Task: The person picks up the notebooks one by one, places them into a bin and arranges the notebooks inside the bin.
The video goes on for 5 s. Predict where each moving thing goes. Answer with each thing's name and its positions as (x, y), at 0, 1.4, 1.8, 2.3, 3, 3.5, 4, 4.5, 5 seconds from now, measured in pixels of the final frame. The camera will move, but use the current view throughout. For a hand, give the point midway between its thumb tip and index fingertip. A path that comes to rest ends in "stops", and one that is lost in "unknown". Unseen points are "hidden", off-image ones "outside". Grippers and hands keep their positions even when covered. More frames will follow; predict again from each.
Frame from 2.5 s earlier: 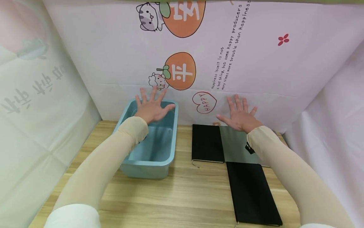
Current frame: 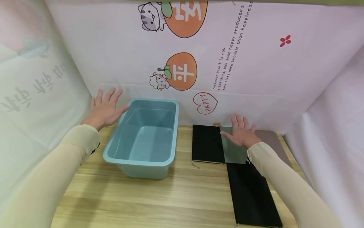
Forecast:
left hand: (129, 96) (130, 112) (131, 113) (129, 115) stops
right hand: (229, 122) (227, 135) (223, 141) (221, 143) (217, 143) (214, 143) (213, 142) (212, 146) (212, 143)

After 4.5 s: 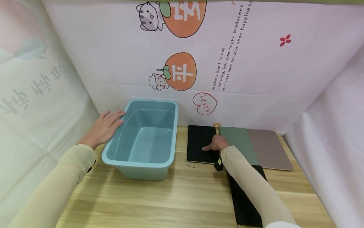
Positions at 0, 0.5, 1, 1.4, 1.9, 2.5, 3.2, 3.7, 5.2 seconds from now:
black notebook: (202, 144) (201, 143) (200, 144) (201, 144) (201, 143) (200, 140) (201, 140) (204, 133) (197, 117)
right hand: (212, 147) (212, 143) (211, 144) (214, 140) (214, 137) (214, 130) (216, 130) (221, 124) (217, 111)

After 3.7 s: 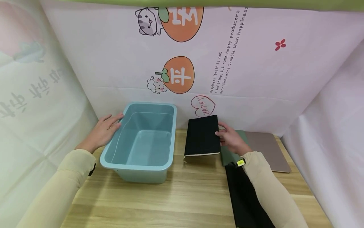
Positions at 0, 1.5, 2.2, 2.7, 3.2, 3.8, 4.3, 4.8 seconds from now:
black notebook: (202, 136) (195, 119) (181, 117) (170, 119) (160, 119) (149, 118) (146, 120) (145, 121)
right hand: (219, 127) (215, 113) (203, 112) (191, 113) (182, 114) (173, 112) (169, 114) (167, 115)

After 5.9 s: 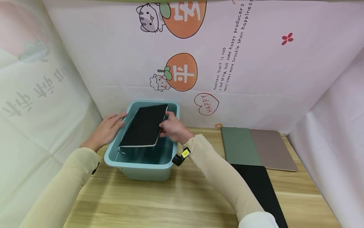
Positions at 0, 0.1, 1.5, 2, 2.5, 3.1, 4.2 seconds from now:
black notebook: (144, 126) (143, 127) (143, 129) (142, 130) (143, 132) (152, 145) (152, 145)
right hand: (167, 118) (166, 119) (165, 120) (164, 120) (166, 122) (158, 129) (148, 119)

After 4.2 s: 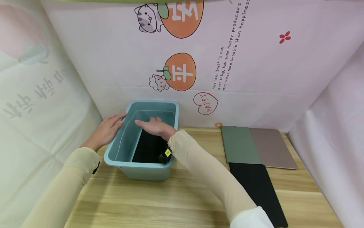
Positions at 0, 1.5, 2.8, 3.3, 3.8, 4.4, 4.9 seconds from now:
right hand: (147, 119) (172, 108) (194, 122) (217, 128) (238, 133) (248, 152) (260, 173)

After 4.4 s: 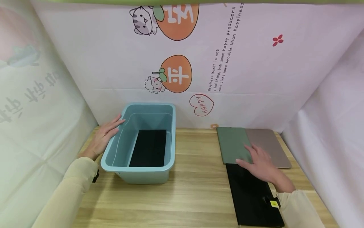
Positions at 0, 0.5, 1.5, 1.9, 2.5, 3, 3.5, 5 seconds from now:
black notebook: (251, 194) (251, 194) (250, 193) (250, 193) (250, 194) (250, 194) (250, 194) (243, 171)
right hand: (245, 153) (257, 173) (260, 185) (258, 187) (257, 188) (266, 180) (267, 177) (267, 158)

